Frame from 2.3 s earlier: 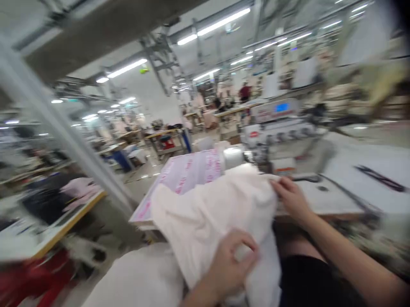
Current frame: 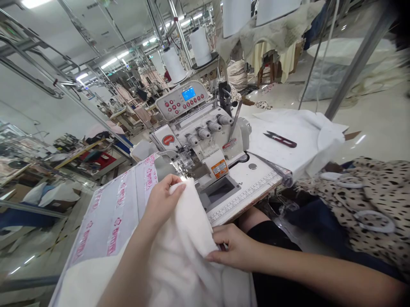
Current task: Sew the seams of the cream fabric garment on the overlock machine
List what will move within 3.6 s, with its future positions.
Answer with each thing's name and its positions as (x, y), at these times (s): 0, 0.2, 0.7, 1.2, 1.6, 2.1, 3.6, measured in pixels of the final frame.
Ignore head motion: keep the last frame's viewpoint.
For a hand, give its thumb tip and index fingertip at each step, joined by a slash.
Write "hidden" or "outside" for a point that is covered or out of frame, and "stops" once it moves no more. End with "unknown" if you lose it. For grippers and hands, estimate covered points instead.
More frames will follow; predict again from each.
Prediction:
cream fleece garment: (176, 256) (175, 259) (181, 260) (184, 255) (183, 251) (184, 250) (178, 238)
left hand: (183, 185)/(181, 187) (183, 183)/(181, 180) (184, 183)/(182, 183) (179, 178)/(179, 178) (178, 176)/(176, 174) (173, 181)/(169, 186) (165, 162)/(166, 162)
right hand: (206, 259)/(224, 256) (207, 259)/(225, 255) (192, 180)/(194, 178) (194, 173)/(194, 176) (195, 171)/(194, 172) (207, 219)/(207, 203) (198, 201)/(213, 200)

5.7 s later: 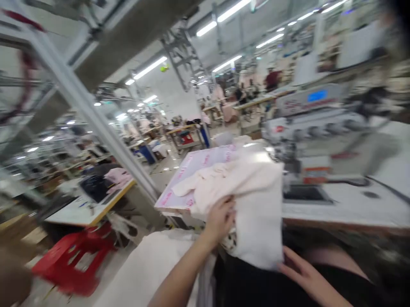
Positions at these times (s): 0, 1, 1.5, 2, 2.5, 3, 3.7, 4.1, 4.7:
cream fleece garment: (240, 192) (246, 199) (242, 199) (246, 210) (244, 206) (250, 207) (248, 206) (254, 202) (256, 211)
left hand: (236, 214)/(239, 205) (229, 182)/(221, 175) (198, 182)/(203, 181) (266, 277)/(263, 268) (262, 267)/(272, 265) (272, 283)/(289, 277) (284, 284)/(293, 283) (288, 285)/(299, 293) (254, 188)/(246, 183)
right hand: (274, 259)/(268, 250) (271, 273)/(268, 275) unknown

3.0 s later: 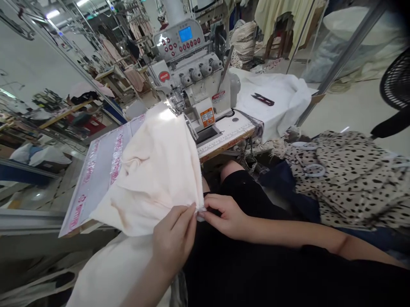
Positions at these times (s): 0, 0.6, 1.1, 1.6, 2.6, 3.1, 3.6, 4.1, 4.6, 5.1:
cream fleece garment: (157, 171) (156, 170) (157, 164) (171, 170) (168, 149) (156, 140) (153, 142) (159, 132) (164, 143) (171, 137)
left hand: (191, 217)/(197, 204) (198, 211)/(202, 206) (198, 211)/(204, 210) (167, 151)/(161, 150) (151, 125)/(143, 127) (141, 104)/(132, 104) (146, 108)/(139, 103) (162, 134)/(167, 129) (180, 124)/(170, 122) (173, 118)/(178, 113)
right hand: (202, 213)/(203, 219) (207, 215)/(207, 219) (211, 198)/(203, 203) (221, 191)/(218, 198) (212, 157)/(210, 162) (198, 133)/(192, 136) (191, 126)/(188, 121) (184, 150)/(181, 136) (203, 161)/(215, 162) (190, 138)/(193, 141)

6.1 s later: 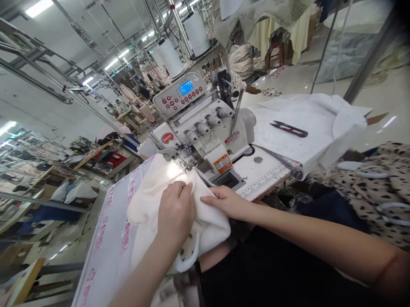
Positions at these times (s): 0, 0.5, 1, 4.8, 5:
cream fleece garment: (174, 209) (170, 215) (172, 213) (147, 278) (157, 251)
left hand: (186, 194)/(190, 189) (169, 249)/(176, 237) (204, 246)/(213, 224) outside outside
right hand: (201, 200)/(206, 206) (193, 237)/(191, 234) (209, 232)/(216, 240) (234, 272)/(225, 247) (214, 259)/(198, 251)

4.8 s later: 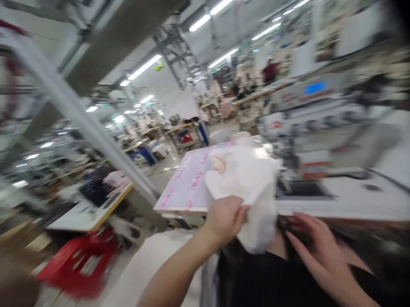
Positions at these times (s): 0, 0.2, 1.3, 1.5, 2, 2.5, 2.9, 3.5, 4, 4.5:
cream fleece garment: (243, 188) (250, 181) (259, 164) (256, 164) (259, 165) (256, 166) (253, 164) (256, 185) (260, 184) (266, 186)
left hand: (248, 210)/(246, 214) (263, 222)/(255, 218) (273, 181)/(280, 169) (278, 186)/(292, 169) (275, 164)/(268, 170) (291, 181)/(292, 175) (271, 180)/(283, 166) (268, 250)/(280, 249) (290, 265)/(307, 253) (291, 261)/(316, 263)
right hand: (294, 239)/(294, 219) (289, 211)/(285, 194) (279, 179)/(273, 181) (283, 180)/(277, 183) (274, 186)/(267, 183) (294, 188)/(298, 199) (276, 201)/(270, 199) (298, 271)/(286, 257) (301, 275)/(296, 274) (322, 279)/(321, 290)

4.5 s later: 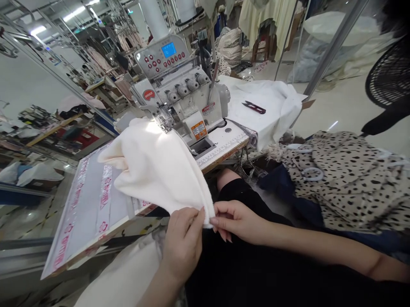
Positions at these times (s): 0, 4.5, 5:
cream fleece garment: (157, 169) (150, 162) (138, 146)
right hand: (210, 222)/(215, 225) (211, 178)/(208, 183) (191, 158)/(191, 166)

